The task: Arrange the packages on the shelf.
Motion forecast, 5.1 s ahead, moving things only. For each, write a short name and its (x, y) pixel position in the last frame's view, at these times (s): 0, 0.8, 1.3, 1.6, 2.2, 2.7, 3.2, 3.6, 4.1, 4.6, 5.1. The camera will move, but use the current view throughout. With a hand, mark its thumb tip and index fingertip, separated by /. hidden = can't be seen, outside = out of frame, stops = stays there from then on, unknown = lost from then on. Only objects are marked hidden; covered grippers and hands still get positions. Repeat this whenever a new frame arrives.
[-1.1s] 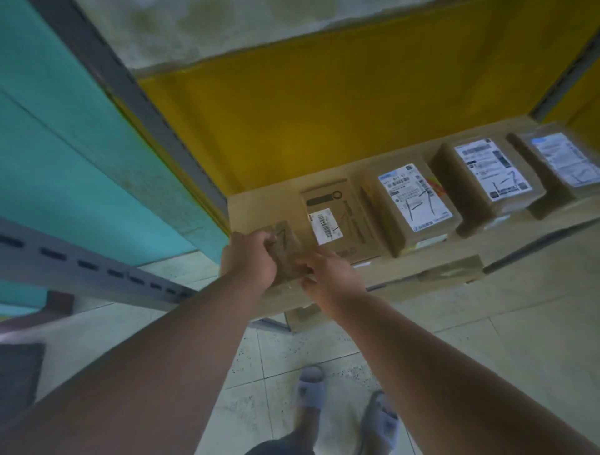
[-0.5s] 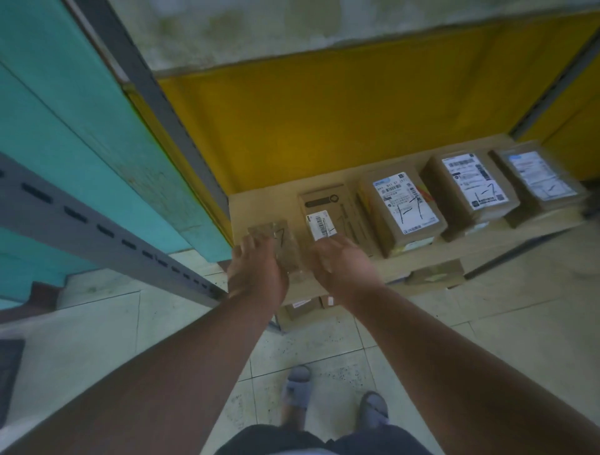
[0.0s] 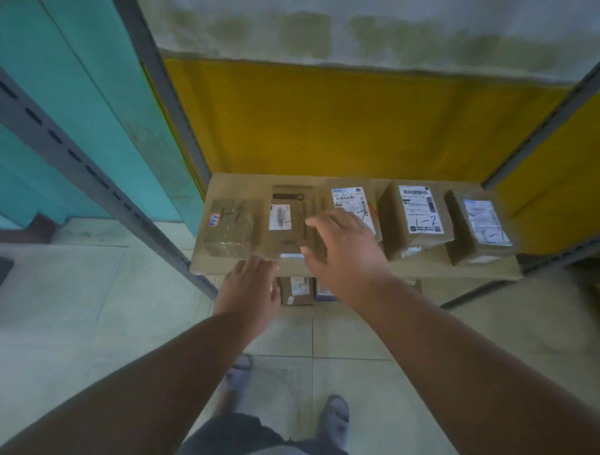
flat brown box with white label: (256, 293) (256, 293) (256, 293) (260, 290) (260, 283) stops
white and blue box with yellow tape: (324, 290) (324, 290) (324, 290) (324, 290) (324, 290) (324, 290) (324, 290) (336, 280) (340, 282) stops
left hand: (276, 285)/(276, 264) (248, 349)/(245, 331) (258, 311)/(258, 300) (261, 302)/(264, 289) (266, 303)/(268, 289) (283, 299)/(286, 291) (309, 294)/(310, 278) (321, 291)/(324, 280) (323, 296)/(326, 286) (374, 305)/(379, 297) (378, 301)/(380, 298)
right hand: (304, 244)/(308, 218) (254, 323)/(254, 309) (273, 291)/(270, 281) (272, 283)/(269, 273) (293, 300)/(295, 292) (301, 305)/(300, 295) (329, 301)/(329, 294) (353, 294)/(359, 282) (356, 297)/(361, 286) (399, 309)/(403, 293) (414, 304)/(408, 295)

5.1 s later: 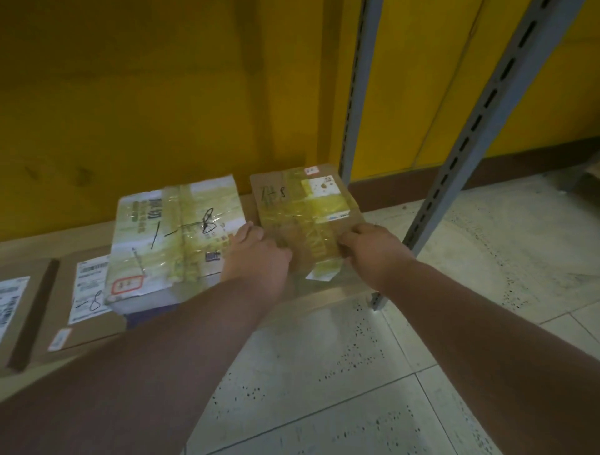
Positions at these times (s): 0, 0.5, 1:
white and blue box with yellow tape: (176, 244) (183, 245) (191, 243)
brown box with yellow tape: (305, 220) (302, 217) (291, 223)
left hand: (271, 267)/(280, 262) (255, 288)/(263, 263) (126, 306)/(154, 276)
right hand: (355, 253)/(339, 241) (308, 249)/(300, 229) (215, 276)/(219, 258)

